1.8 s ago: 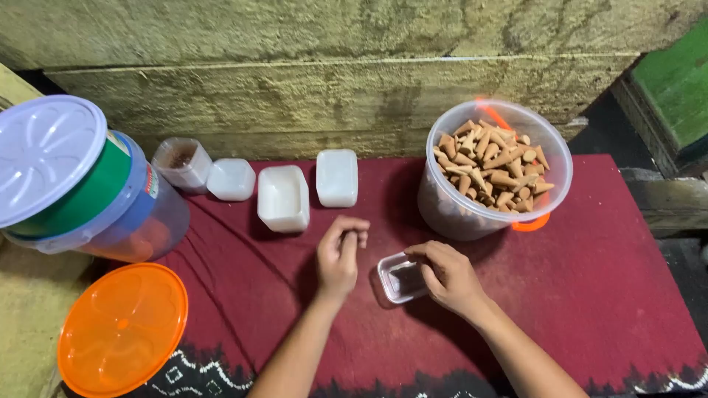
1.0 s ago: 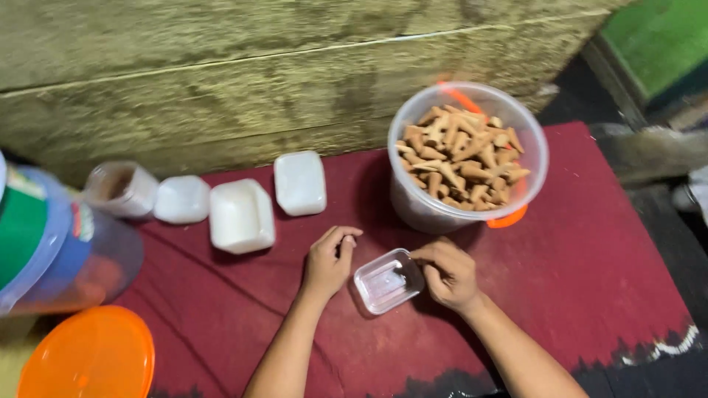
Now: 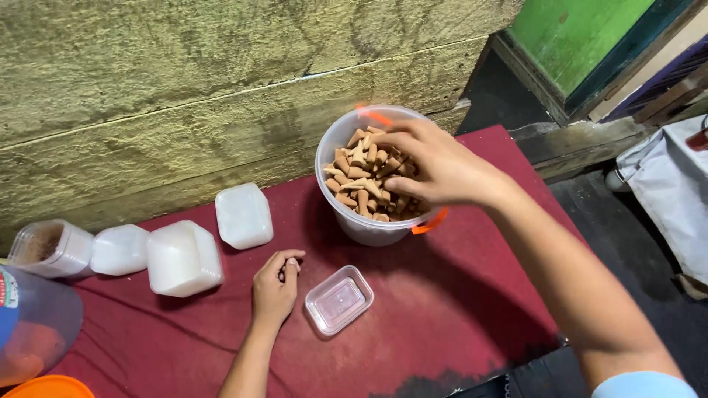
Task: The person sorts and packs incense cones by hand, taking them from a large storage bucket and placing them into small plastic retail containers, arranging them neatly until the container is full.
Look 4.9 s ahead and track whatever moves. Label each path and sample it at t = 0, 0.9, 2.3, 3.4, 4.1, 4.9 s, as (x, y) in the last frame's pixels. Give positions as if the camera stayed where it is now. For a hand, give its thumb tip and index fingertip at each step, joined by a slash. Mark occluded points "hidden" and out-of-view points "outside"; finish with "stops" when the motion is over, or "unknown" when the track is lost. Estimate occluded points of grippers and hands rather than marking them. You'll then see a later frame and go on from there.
brown incense cone: hidden hidden hidden (366, 274) (346, 296) (325, 297)
left hand: (292, 262)/(306, 256) (293, 260)/(305, 256) (376, 181)/(372, 171) (297, 302)/(293, 295) (313, 306)/(308, 301) (313, 304)/(306, 302)
right hand: (388, 182)/(377, 139) (392, 157)/(385, 135) (412, 132)/(413, 123) (376, 274)/(371, 270) (347, 300)/(350, 294) (326, 297)/(330, 297)

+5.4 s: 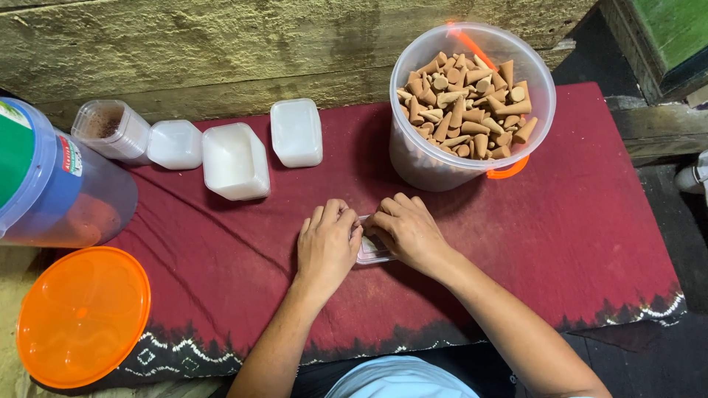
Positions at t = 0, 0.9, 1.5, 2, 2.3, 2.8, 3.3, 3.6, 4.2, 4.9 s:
brown incense cone: hidden hidden hidden hidden hidden (388, 182) (387, 233) (385, 229) (386, 227) hidden
brown incense cone: hidden hidden hidden hidden hidden (452, 208) (398, 235) stops
left hand: (357, 234)/(352, 229) (356, 229)/(355, 220) (357, 190)/(363, 188) (448, 119)/(442, 115) (451, 117)/(447, 121) (369, 181)/(370, 183) (383, 237)/(383, 232) (382, 234)/(379, 230) (382, 237)/(378, 229) (390, 231)/(393, 224)
right hand: (374, 231)/(378, 229) (394, 231)/(392, 223) (464, 246)/(451, 233) (483, 113)/(471, 89) (480, 118)/(482, 107) (469, 211)/(463, 204) (403, 235)/(409, 234) (396, 231)/(405, 232) (397, 229)/(403, 230) (420, 228)/(413, 216)

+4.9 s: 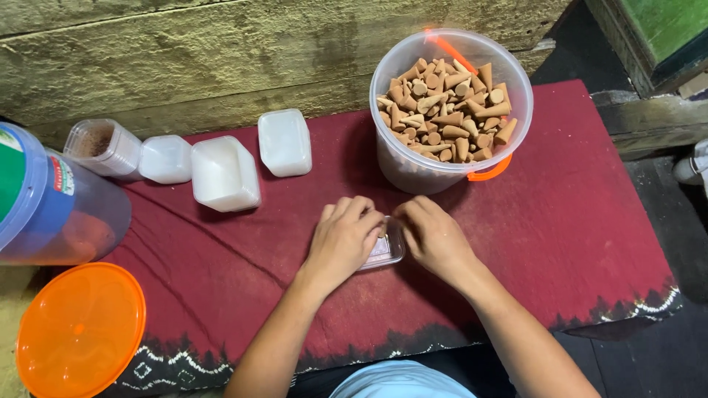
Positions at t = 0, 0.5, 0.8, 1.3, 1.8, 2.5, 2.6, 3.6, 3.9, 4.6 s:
left hand: (376, 233)/(378, 225) (382, 222)/(384, 227) (382, 222)/(382, 225) (375, 227)/(375, 224) (373, 227)/(376, 222) (375, 224)/(382, 216) (374, 225)/(382, 216) (370, 167)/(370, 162) (426, 120)/(423, 112) (473, 107)/(475, 99)
right hand: (406, 228)/(397, 216) (402, 234)/(398, 220) (402, 231)/(398, 220) (400, 233)/(398, 219) (397, 236)/(396, 217) (387, 235)/(388, 211) (386, 234)/(388, 210) (507, 137)/(504, 119) (454, 117)/(451, 106) (517, 89)/(523, 66)

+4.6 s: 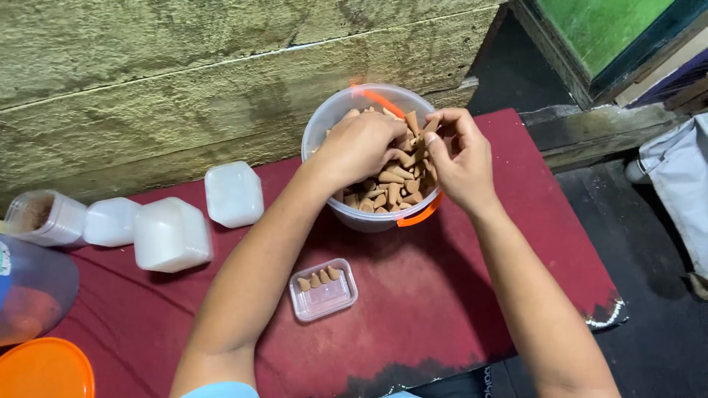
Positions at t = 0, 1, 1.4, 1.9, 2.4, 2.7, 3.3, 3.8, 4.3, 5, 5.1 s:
brown incense cone: (430, 126) (318, 287) (313, 290) (315, 289) (313, 289) (313, 288) (318, 292) stops
left hand: (394, 156)/(395, 148) (284, 307)/(286, 297) (300, 295)/(297, 295) (304, 302)/(301, 290) (298, 300)/(293, 294) (295, 301)/(290, 296) (268, 293)/(260, 301) (302, 195)/(294, 191) (375, 131)/(385, 106) (385, 131)/(384, 126) (398, 137)/(402, 121)
right hand: (427, 138)/(428, 118) (328, 301)/(310, 291) (313, 297)/(312, 294) (312, 300)/(316, 295) (314, 302)/(317, 296) (312, 298)/(318, 293) (334, 286)/(338, 282) (401, 161)/(402, 150) (433, 122)/(429, 94) (432, 121)/(429, 106) (436, 117)/(433, 101)

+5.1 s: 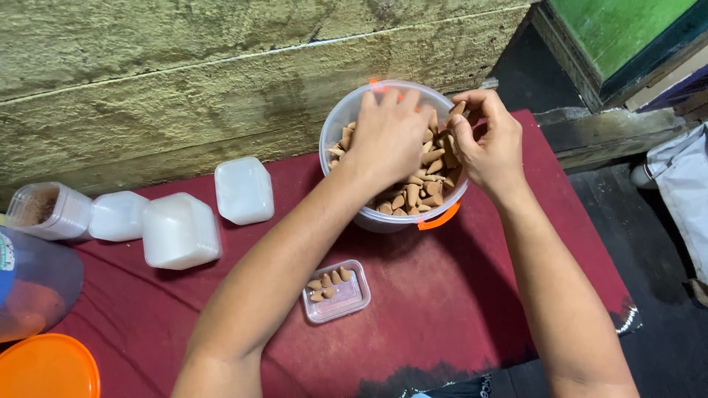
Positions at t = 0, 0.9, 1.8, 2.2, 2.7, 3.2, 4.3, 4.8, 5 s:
brown incense cone: (457, 109) (457, 111) (345, 295) stops
left hand: (416, 137)/(421, 121) (440, 158)/(435, 160) (323, 305)/(325, 296) (328, 300)/(327, 295) (329, 301)/(326, 297) (317, 302)/(319, 289) (406, 135)/(409, 133) (407, 144)/(413, 139) (396, 155)/(410, 146)
right hand: (458, 117)/(455, 101) (457, 115)/(455, 100) (347, 300)/(346, 294) (350, 297)/(351, 295) (349, 295)/(351, 291) (352, 296)/(355, 289) (440, 172)/(440, 160) (443, 139)/(437, 132) (452, 138)/(446, 129)

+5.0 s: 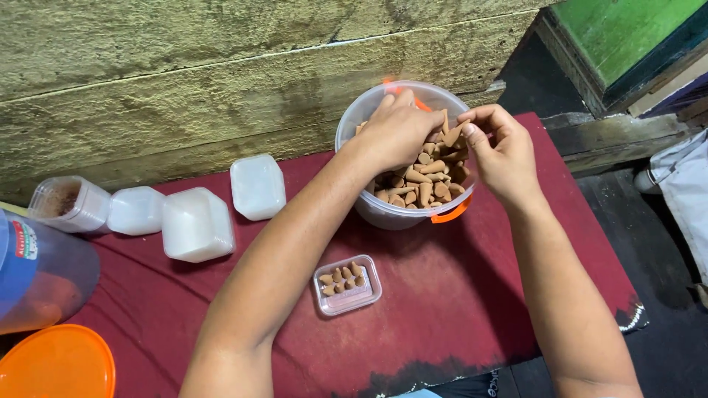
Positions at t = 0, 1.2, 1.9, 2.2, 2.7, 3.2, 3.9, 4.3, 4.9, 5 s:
brown incense cone: (452, 135) (347, 296) (343, 296) stops
brown incense cone: hidden hidden hidden hidden hidden hidden hidden hidden (337, 265) (338, 290)
brown incense cone: hidden hidden hidden hidden hidden hidden hidden (486, 110) (399, 279) (379, 293)
left hand: (411, 147)/(425, 137) (324, 303)/(326, 302) (328, 308)/(326, 307) (327, 309)/(328, 304) (302, 292)/(305, 286) (316, 203)/(320, 198) (411, 114)/(395, 105) (413, 128)/(410, 121) (335, 268)/(334, 261) (335, 292)/(339, 286)
right hand: (467, 129)/(461, 120) (349, 301)/(346, 296) (346, 303)/(349, 298) (346, 306)/(347, 298) (353, 301)/(357, 296) (482, 153)/(479, 144) (457, 129)/(469, 114) (486, 114)/(497, 99) (394, 286)/(389, 280) (377, 298)/(375, 294)

